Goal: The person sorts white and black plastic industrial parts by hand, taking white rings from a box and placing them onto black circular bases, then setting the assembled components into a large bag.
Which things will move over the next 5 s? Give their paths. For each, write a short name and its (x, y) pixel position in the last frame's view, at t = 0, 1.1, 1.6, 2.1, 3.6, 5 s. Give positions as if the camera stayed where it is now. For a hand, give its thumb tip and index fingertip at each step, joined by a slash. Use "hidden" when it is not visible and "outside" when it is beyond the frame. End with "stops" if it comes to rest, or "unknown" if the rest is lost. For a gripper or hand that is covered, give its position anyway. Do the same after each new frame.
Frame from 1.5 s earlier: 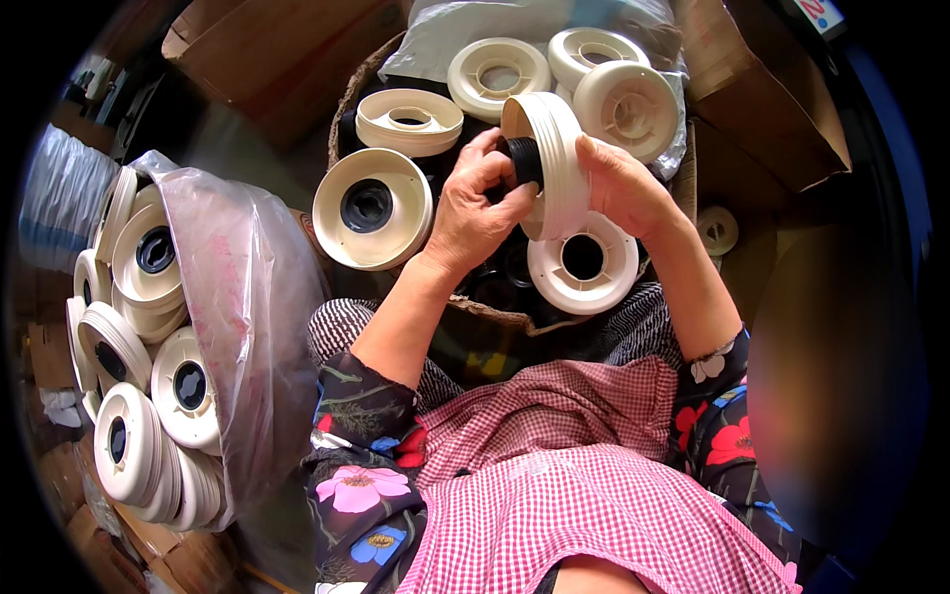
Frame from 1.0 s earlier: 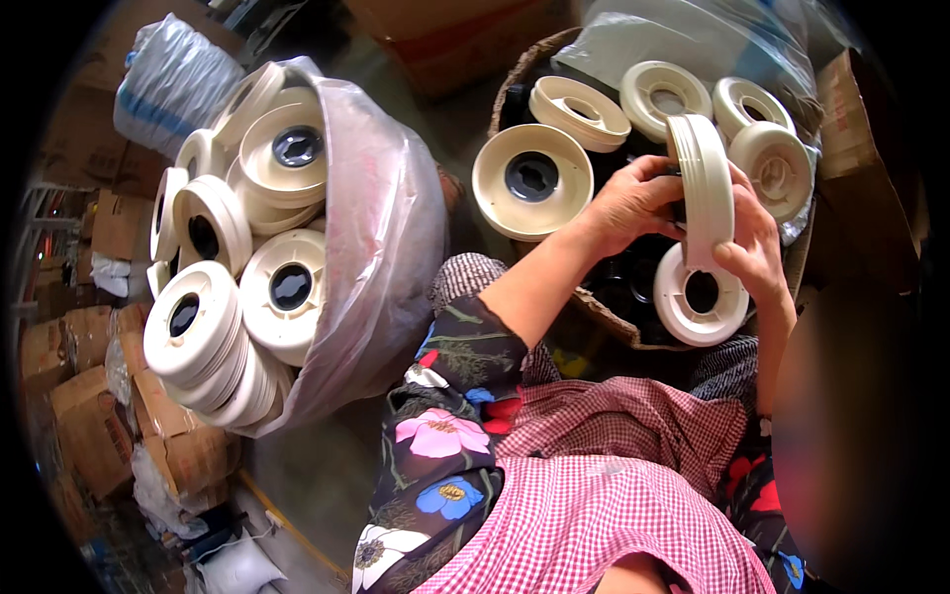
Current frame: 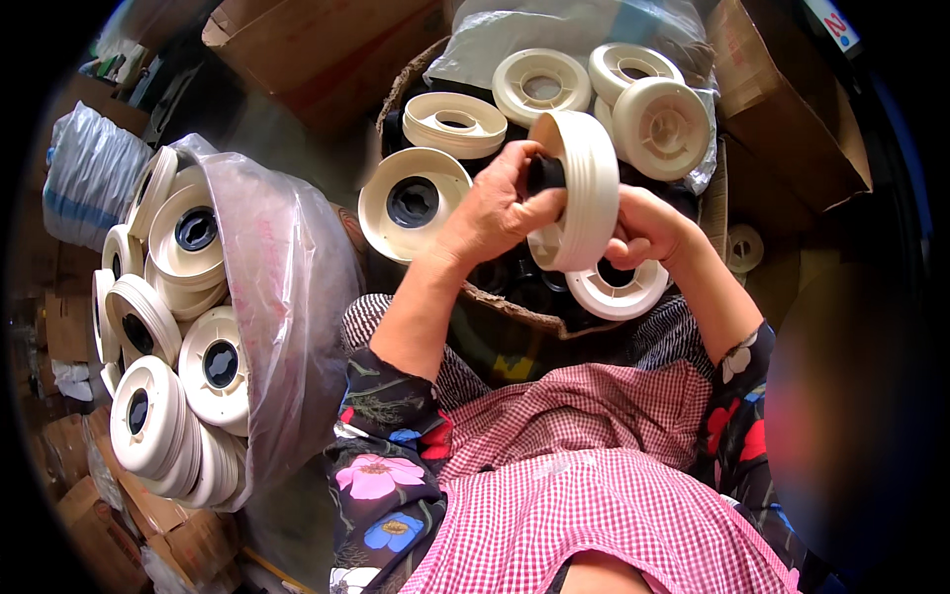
white plastic ring: (576, 190) (414, 198) stops
white plastic ring: (617, 278) (620, 207) (619, 172) (584, 179) (561, 185) (377, 188)
white plastic ring: (454, 125) (454, 125) (454, 125) (454, 125) (454, 125) (553, 122)
black plastic hub: (545, 175) (402, 193) (402, 193) (402, 193) (402, 193) hidden
black plastic hub: hidden hidden (570, 177) (551, 167) (539, 206) (362, 181)
left hand: (564, 193)/(548, 158) (560, 225)/(558, 210) (574, 198)/(565, 191) (572, 175)/(559, 150) (545, 162)/(548, 159) (396, 179)/(343, 152)
right hand: (591, 176)/(566, 219) (615, 174)/(614, 202) (630, 159)/(613, 168) (604, 188)/(590, 177) (568, 209)/(565, 146) (604, 78)/(593, 71)

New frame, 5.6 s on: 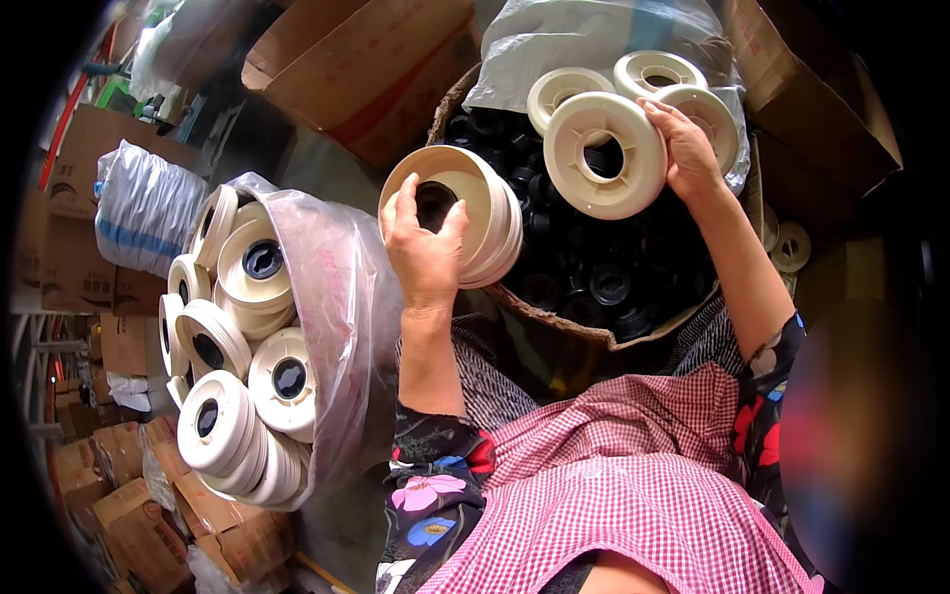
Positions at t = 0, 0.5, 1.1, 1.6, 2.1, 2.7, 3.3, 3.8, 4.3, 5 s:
white plastic ring: (604, 154) (608, 129) (614, 141) (625, 206) (595, 206) (603, 207) (421, 204) (435, 214) stops
white plastic ring: (704, 126) (704, 126) (704, 126) (704, 126) (704, 126) (704, 126) (704, 126) (666, 100) (638, 141) (615, 193)
black plastic hub: hidden hidden hidden (593, 200) (584, 201) (574, 201) (406, 195) (410, 202) stops
left hand: (460, 205)/(415, 175) (583, 244)/(579, 239) (602, 218)/(598, 222) (609, 221)/(587, 178) (581, 189)/(597, 172) (600, 223)/(570, 174) (432, 199)/(399, 171) (601, 243)/(597, 213) (601, 230)/(589, 222) (605, 190)/(604, 165)
right hand: (648, 105)/(638, 97) (670, 94)/(647, 87) (676, 94)/(641, 95) (641, 196)/(623, 182) (635, 208)/(608, 172) (619, 176)/(600, 171) (651, 161)/(680, 147) (632, 128)/(660, 98) (646, 157)/(640, 136) (646, 238)/(617, 172)

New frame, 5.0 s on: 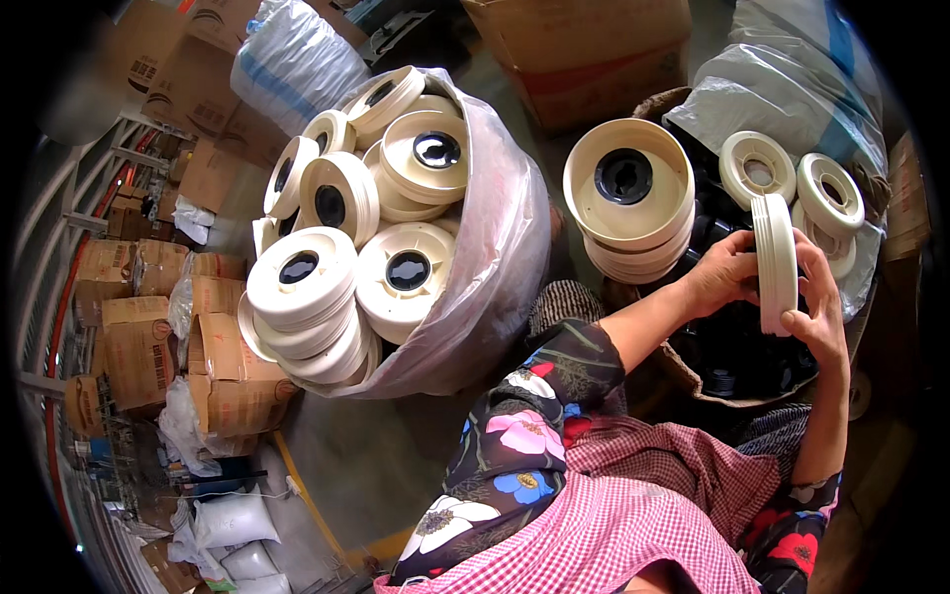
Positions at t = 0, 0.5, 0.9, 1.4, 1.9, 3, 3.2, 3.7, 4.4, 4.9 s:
white plastic ring: (773, 264) (783, 277) (628, 145) (617, 160) (609, 161) stops
white plastic ring: (831, 193) (831, 193) (831, 193) (830, 192) (831, 196) (772, 281) (766, 276) (770, 266) (773, 277) (772, 274)
black plastic hub: (750, 264) (763, 259) (601, 132) (594, 145) (598, 151) stops
black plastic hub: hidden hidden hidden hidden hidden (743, 269) (748, 270) (749, 251) (751, 265) (751, 261)
left hand: (771, 257)/(771, 235) (781, 296)/(776, 225) (651, 151)/(629, 109) (647, 143)/(618, 110) (696, 328)/(688, 295) (736, 251)/(744, 247) (749, 252)/(745, 233) (760, 272)/(751, 238) (767, 291)/(759, 249) (767, 295)/(763, 243)
right hand: (792, 312)/(785, 248) (800, 245)/(793, 269) (825, 220)/(835, 214) (809, 222)/(831, 195) (809, 215)/(829, 201) (798, 260)/(771, 259) (798, 259)/(771, 258) (789, 271)/(774, 260) (790, 274)/(778, 242) (794, 249)/(779, 245)

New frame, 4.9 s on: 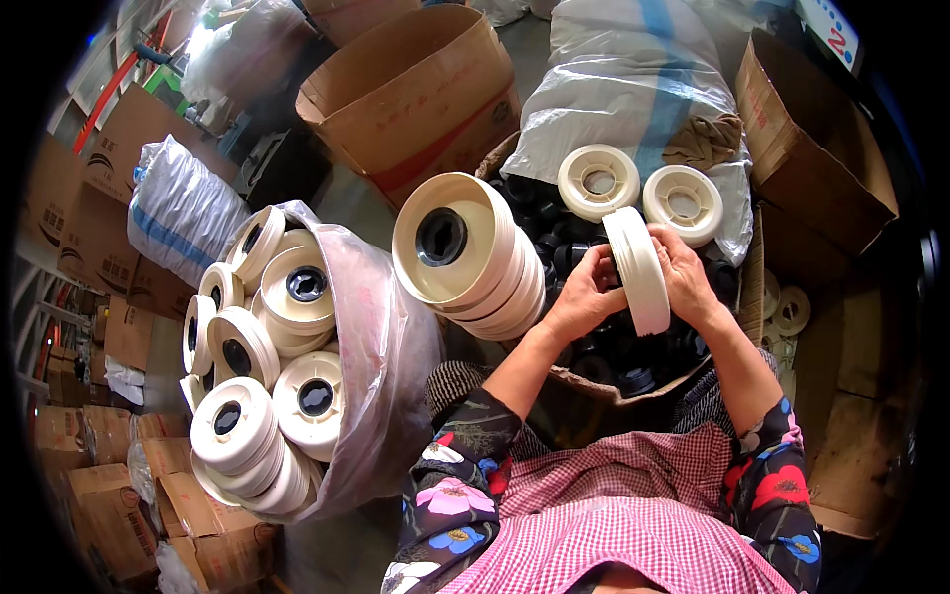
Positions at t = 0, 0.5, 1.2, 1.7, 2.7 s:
white plastic ring: (511, 296) (511, 296) hidden hidden (442, 255)
white plastic ring: (499, 284) (499, 284) hidden hidden (402, 273)
white plastic ring: (485, 270) (485, 270) hidden hidden (349, 291)
white plastic ring: (451, 241) (451, 241) hidden hidden (285, 303)
white plastic ring: (637, 270) (646, 278) (409, 217) (422, 204) (305, 359)
white ring with black hub: (522, 307) (522, 307) (522, 307) (522, 318) (471, 231)
black plastic hub: (613, 269) (619, 276) (404, 209) (423, 213) (324, 385)
left hand: (638, 292)/(620, 246) (638, 311)/(614, 237) (484, 262)/(410, 190) (493, 277)/(422, 191) (219, 388)/(189, 309)
right hand: (648, 238)/(636, 241) (642, 236)/(638, 247) (551, 259)/(551, 278) (576, 267)/(548, 302) (537, 231)/(523, 259)

